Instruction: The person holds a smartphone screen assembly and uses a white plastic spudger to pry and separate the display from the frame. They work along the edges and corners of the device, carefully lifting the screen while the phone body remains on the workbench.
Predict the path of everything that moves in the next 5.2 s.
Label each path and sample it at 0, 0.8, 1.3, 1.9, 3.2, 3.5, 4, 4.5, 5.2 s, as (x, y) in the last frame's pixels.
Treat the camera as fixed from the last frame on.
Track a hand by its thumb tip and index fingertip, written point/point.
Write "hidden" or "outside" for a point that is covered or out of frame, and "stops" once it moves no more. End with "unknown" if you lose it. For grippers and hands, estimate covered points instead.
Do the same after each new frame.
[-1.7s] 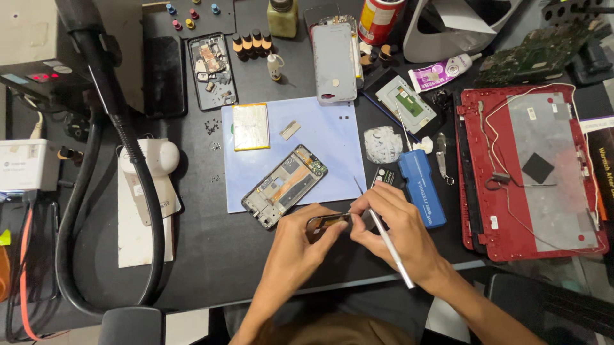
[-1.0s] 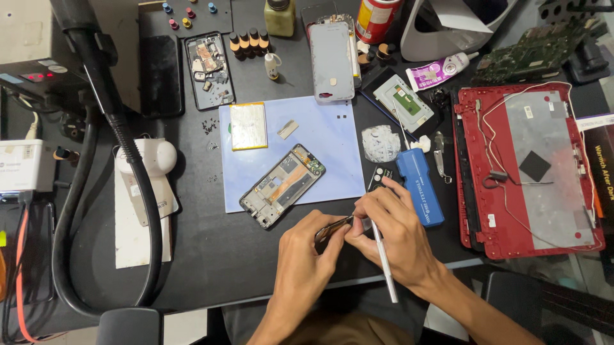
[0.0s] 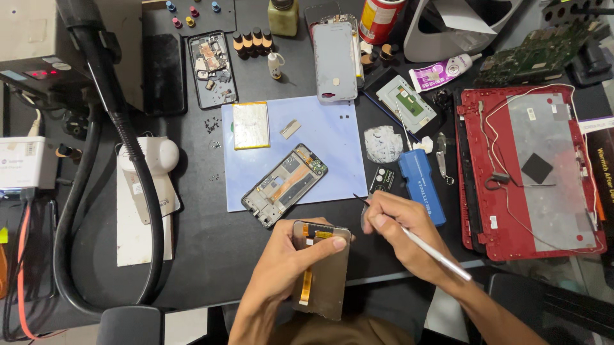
smartphone screen assembly: (321, 270) (322, 256) (332, 247) (334, 269) (336, 247) (336, 246) (334, 245) (334, 271) (322, 259)
white pen-shaped pry tool: (417, 241) (407, 260) (401, 266) (419, 263) (404, 262) (406, 261) (407, 261) (424, 263) (414, 276)
left hand: (337, 240)/(333, 226) (346, 247)/(343, 246) (354, 240)/(355, 229) (348, 241)/(353, 243) (359, 238)/(359, 226) (361, 237)/(361, 226) (359, 236)/(359, 224) (345, 242)/(350, 240) (344, 262)/(348, 249)
right hand: (374, 218)/(379, 230) (360, 243)/(362, 231) (364, 231)/(375, 226) (379, 226)/(382, 232) (367, 230)/(381, 225) (369, 230)/(382, 224) (373, 229)/(383, 224) (387, 215)/(393, 224) (366, 260)/(362, 241)

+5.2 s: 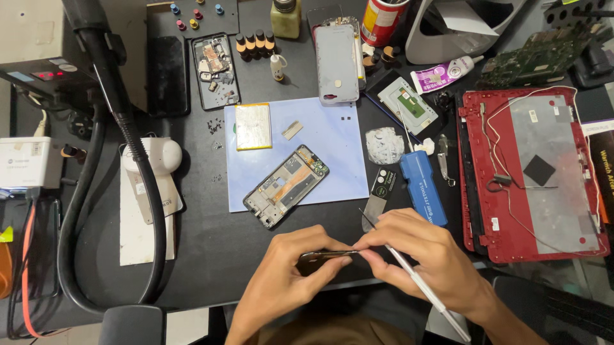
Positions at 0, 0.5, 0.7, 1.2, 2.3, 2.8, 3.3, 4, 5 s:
smartphone screen assembly: (322, 259) (328, 246) (331, 238) (328, 235) (326, 239) (336, 239) (342, 230) (337, 241) (331, 270)
white pen-shaped pry tool: (415, 277) (395, 271) (386, 268) (375, 280) (414, 267) (404, 271) (398, 271) (411, 278) (456, 254)
left hand: (345, 262)/(349, 250) (343, 255)/(341, 244) (345, 244)/(338, 240) (344, 242)/(334, 238) (350, 250)/(346, 245) (349, 248)/(347, 237) (351, 236)/(348, 230) (359, 246)/(355, 243) (363, 260)/(360, 260)
right hand: (367, 261)/(363, 241) (360, 259)/(365, 246) (357, 245)/(360, 233) (348, 244)/(355, 231) (363, 246)/(363, 230) (365, 246)/(368, 232) (362, 240)/(373, 234) (370, 233)/(380, 227) (390, 218)/(397, 233)

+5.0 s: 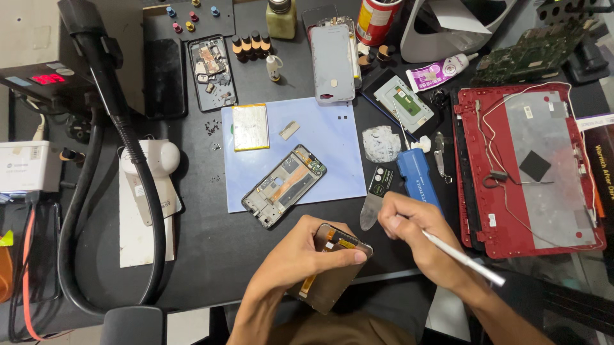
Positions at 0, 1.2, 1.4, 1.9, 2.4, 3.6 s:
smartphone screen assembly: (328, 268) (308, 239) (309, 239) (336, 219) (341, 216) (342, 219)
white pen-shaped pry tool: (447, 249) (370, 199) stops
left hand: (360, 258)/(357, 258) (338, 226)/(328, 223) (339, 232)/(335, 226) (346, 232)/(338, 225) (348, 226)/(339, 220) (353, 234)/(344, 226)
right hand: (386, 217)/(394, 231) (394, 183)/(386, 167) (377, 203)/(376, 185) (359, 227)/(359, 216) (359, 224)/(367, 216) (360, 224)/(368, 219)

